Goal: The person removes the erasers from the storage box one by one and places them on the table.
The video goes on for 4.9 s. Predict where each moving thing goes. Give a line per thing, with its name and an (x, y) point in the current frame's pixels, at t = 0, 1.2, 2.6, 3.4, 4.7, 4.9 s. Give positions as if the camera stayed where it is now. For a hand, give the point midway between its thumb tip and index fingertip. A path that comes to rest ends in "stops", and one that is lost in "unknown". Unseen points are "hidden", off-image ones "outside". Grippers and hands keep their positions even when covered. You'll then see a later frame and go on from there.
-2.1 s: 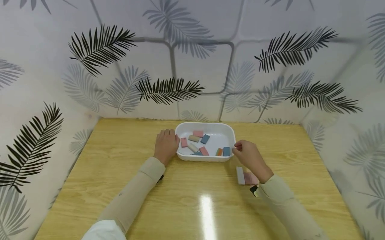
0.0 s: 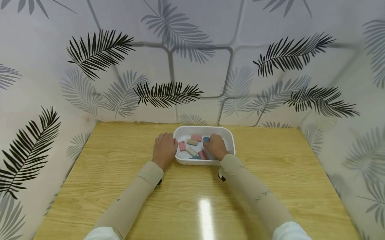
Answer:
blue eraser: (206, 140) (231, 144) (260, 179) stops
right hand: (207, 142) (230, 144) (258, 176) (257, 179) (246, 158) (236, 154)

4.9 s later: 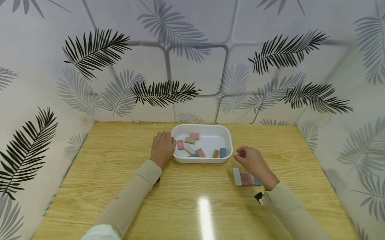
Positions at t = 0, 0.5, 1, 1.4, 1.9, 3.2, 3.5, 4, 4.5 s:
pink eraser: (200, 153) (200, 153) (200, 153) (199, 152) (199, 151) (198, 152) (198, 151) (206, 146) (219, 143)
right hand: (233, 151) (212, 149) (205, 150) (202, 152) (201, 152) (200, 151) (200, 150) (207, 145) (219, 143)

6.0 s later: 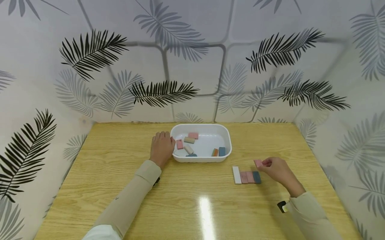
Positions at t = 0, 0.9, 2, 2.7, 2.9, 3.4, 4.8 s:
pink eraser: (258, 163) (263, 176) stops
right hand: (255, 163) (260, 175) (261, 174) (252, 157) (242, 152) (224, 145) (215, 147)

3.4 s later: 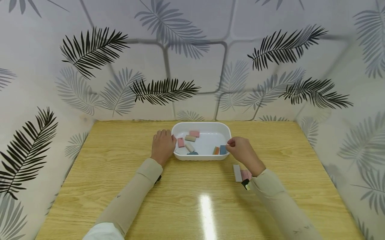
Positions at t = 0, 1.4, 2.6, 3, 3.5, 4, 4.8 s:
blue eraser: (223, 150) hidden (213, 144) (214, 142) (224, 144) (239, 157) (244, 186)
right hand: (225, 143) (216, 145) (213, 146) (214, 145) (223, 146) (238, 155) (242, 183)

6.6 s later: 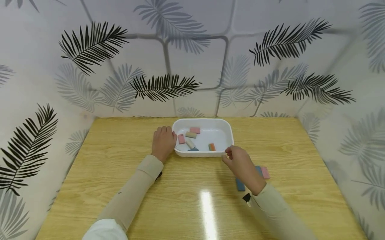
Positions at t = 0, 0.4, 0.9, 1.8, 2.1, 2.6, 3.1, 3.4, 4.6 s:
orange and green striped eraser: (212, 147) (212, 147) (211, 147) (210, 146) (210, 142) (221, 140) (237, 152) (245, 162) (249, 183)
right hand: (222, 152) (213, 142) (213, 145) (211, 144) (212, 144) (222, 142) (236, 152) (243, 162) (245, 182)

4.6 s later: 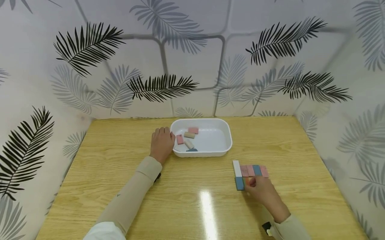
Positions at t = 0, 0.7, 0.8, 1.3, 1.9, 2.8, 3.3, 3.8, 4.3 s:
cream white eraser: (189, 144) (189, 144) (189, 144) (189, 144) (189, 144) (189, 144) (187, 144) (188, 143) (197, 140)
right hand: (244, 181) (244, 179) (245, 176) (228, 158) (203, 143) (193, 143) (190, 144) (191, 142) (200, 140)

